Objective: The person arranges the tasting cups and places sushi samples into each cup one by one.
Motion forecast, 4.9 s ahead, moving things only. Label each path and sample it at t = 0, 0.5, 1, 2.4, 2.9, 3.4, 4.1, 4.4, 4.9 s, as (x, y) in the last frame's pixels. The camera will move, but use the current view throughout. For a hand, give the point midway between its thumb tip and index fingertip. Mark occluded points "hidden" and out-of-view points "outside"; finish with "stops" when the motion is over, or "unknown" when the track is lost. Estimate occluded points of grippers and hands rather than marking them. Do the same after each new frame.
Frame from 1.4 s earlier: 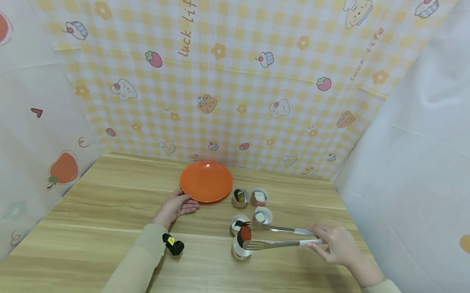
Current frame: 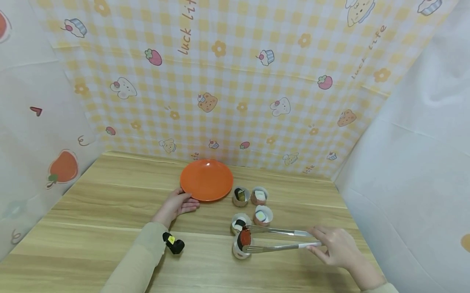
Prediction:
metal tongs: (283, 240) (283, 240) (285, 234) (292, 215) (299, 210) (305, 205) (311, 203) (314, 204) (315, 205)
right hand: (305, 241) (303, 241) (305, 238) (310, 229) (315, 228) (319, 224) (323, 221) stops

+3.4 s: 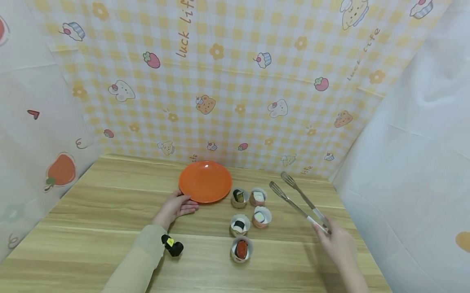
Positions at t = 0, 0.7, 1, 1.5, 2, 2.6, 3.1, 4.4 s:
metal tongs: (303, 205) (309, 203) (312, 204) (313, 205) (312, 206) (310, 209) stops

